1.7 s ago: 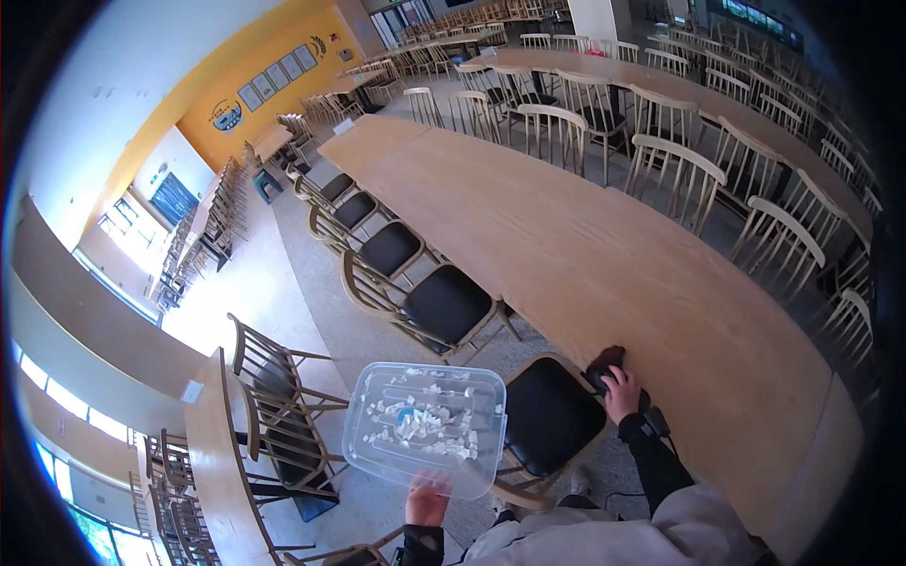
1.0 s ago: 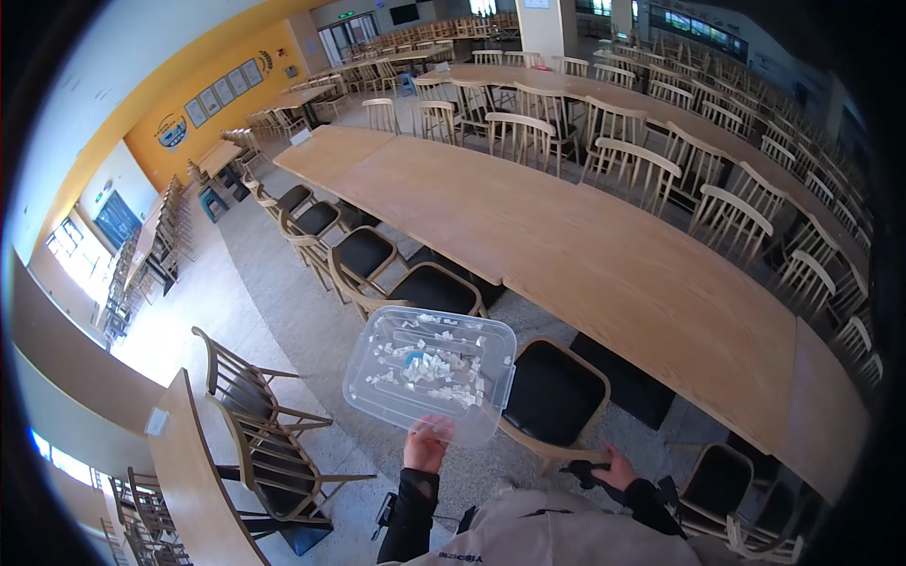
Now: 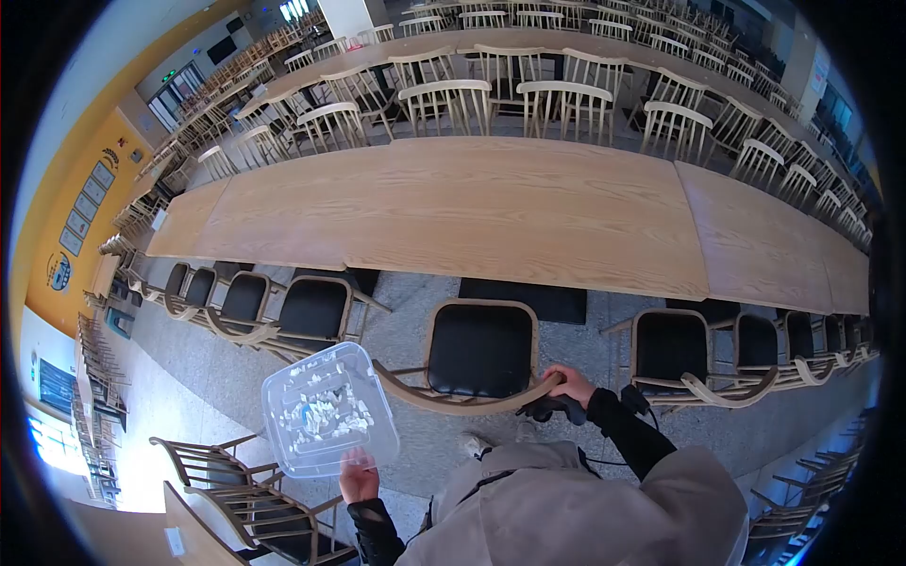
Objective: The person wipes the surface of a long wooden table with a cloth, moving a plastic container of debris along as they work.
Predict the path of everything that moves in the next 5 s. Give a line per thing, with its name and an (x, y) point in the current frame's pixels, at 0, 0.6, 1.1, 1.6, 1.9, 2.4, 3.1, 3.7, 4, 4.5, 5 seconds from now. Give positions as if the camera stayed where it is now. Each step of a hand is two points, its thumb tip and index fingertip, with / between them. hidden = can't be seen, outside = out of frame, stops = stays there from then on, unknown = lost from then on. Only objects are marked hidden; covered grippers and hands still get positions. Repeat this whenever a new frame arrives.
clear plastic container with paper scraps: (328, 412) (357, 369) (326, 338) (301, 316) (292, 304) (281, 271) (279, 251) (297, 239) (302, 233) (330, 212) (314, 220)
dark wiping cloth: (552, 409) (616, 421) (592, 452) (442, 364) (435, 300) (474, 235) (347, 237) (458, 204) (375, 196) (480, 223) (501, 155)
wooden chair with black seat: (481, 355) (524, 367) stops
left hand: (356, 465)/(346, 452) (373, 421)/(365, 408) (329, 380)/(327, 372) (299, 365)/(299, 351) (288, 350)/(288, 338) (276, 309)/(275, 302) (274, 286)/(270, 284) (283, 273)/(287, 266) (290, 269)/(291, 263) (319, 245)/(320, 237) (308, 248)/(307, 243)
right hand: (552, 396)/(545, 380) (618, 414)/(611, 390) (603, 439)/(597, 426) (457, 348)/(457, 333) (453, 288)/(453, 277) (461, 246)/(473, 236) (356, 251)/(352, 241) (440, 218)/(456, 206) (371, 217)/(371, 204) (471, 239)/(479, 223) (488, 164)/(498, 157)

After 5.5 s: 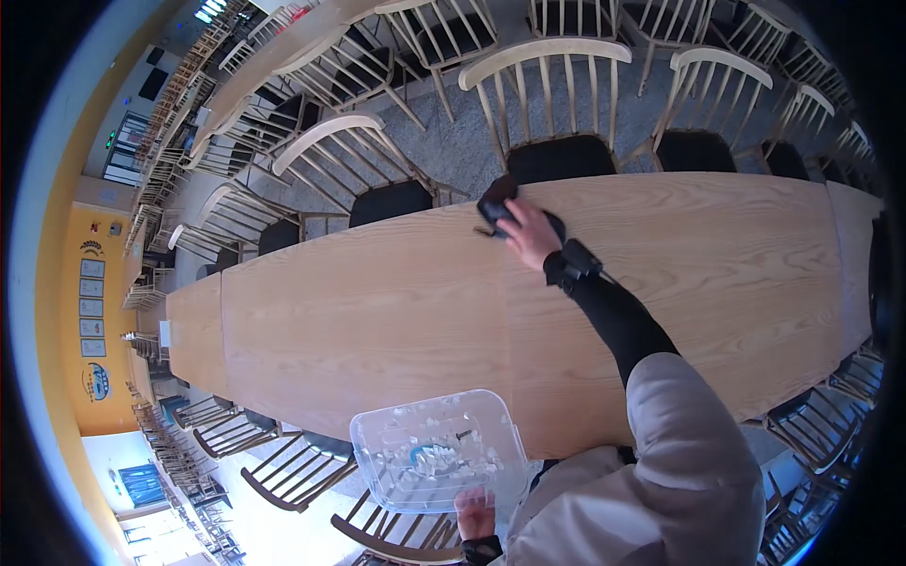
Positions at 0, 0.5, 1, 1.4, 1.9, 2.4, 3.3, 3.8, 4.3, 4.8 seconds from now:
clear plastic container with paper scraps: (439, 451) (436, 457) (429, 469) (407, 509) (401, 526) (385, 509) (395, 497) (383, 514) (385, 528) (376, 518)
dark wiping cloth: (504, 205) (544, 412) (673, 265) (489, 304) (467, 433) (477, 351) (466, 232) (439, 381) (404, 445) (386, 289)
left hand: (477, 506)/(465, 500) (471, 509)/(460, 501) (469, 516)/(456, 507) (458, 544)/(443, 541) (445, 560)/(433, 555) (431, 546)/(418, 540) (439, 539)/(428, 533) (426, 551)/(415, 547) (431, 559)/(416, 554) (422, 550)/(409, 546)
right hand: (514, 241)/(507, 223) (563, 435)/(551, 425) (661, 289)/(670, 270) (505, 333)/(494, 321) (476, 449)/(473, 437) (478, 369)/(485, 351) (460, 257)/(460, 236) (464, 401)/(448, 393) (423, 456)/(414, 451) (408, 294)/(395, 291)

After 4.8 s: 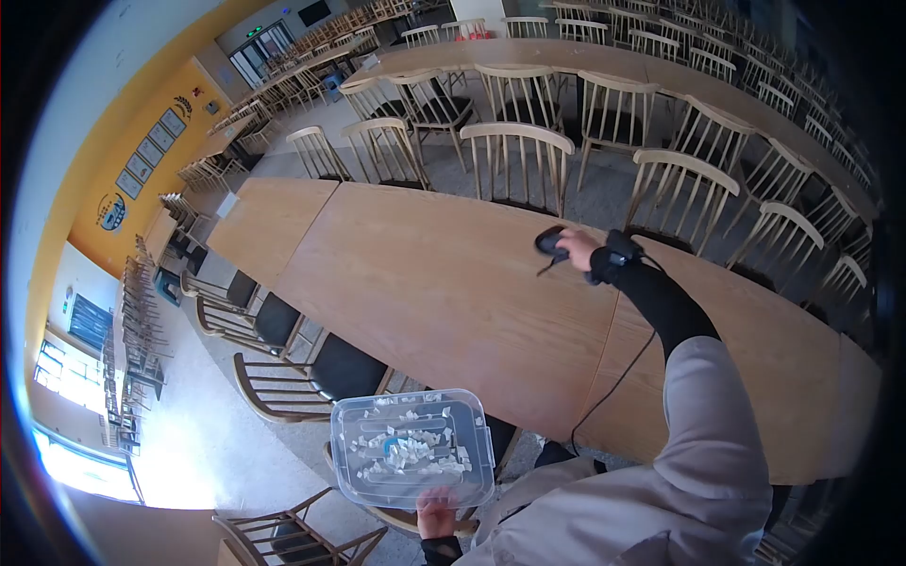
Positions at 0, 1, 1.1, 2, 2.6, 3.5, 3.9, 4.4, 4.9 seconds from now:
clear plastic container with paper scraps: (412, 449) (417, 432) (415, 427) (376, 472) (381, 503) (364, 515) (356, 520) (324, 456) (333, 432)
dark wiping cloth: (553, 245) (519, 248) (491, 281) (454, 395) (414, 332) (555, 378) (540, 396) (544, 477) (465, 549)
wooden chair with black seat: (470, 441) (470, 441) (470, 441) (470, 441) (470, 441) (470, 441) (470, 441) (470, 441) (440, 459)
left hand: (442, 504)/(429, 495) (448, 487)/(437, 480) (446, 483)/(436, 477) (417, 520)/(403, 512) (426, 547)/(412, 541) (406, 561)/(391, 552) (402, 565)/(387, 557) (346, 508)/(337, 494) (340, 480)/(337, 462)
right hand: (568, 256)/(559, 250) (528, 272)/(523, 258) (507, 303)/(499, 291) (478, 409)/(463, 405) (426, 347)/(419, 339) (558, 402)/(556, 388) (551, 421)/(545, 408) (551, 476)/(550, 470) (468, 539)/(473, 517)

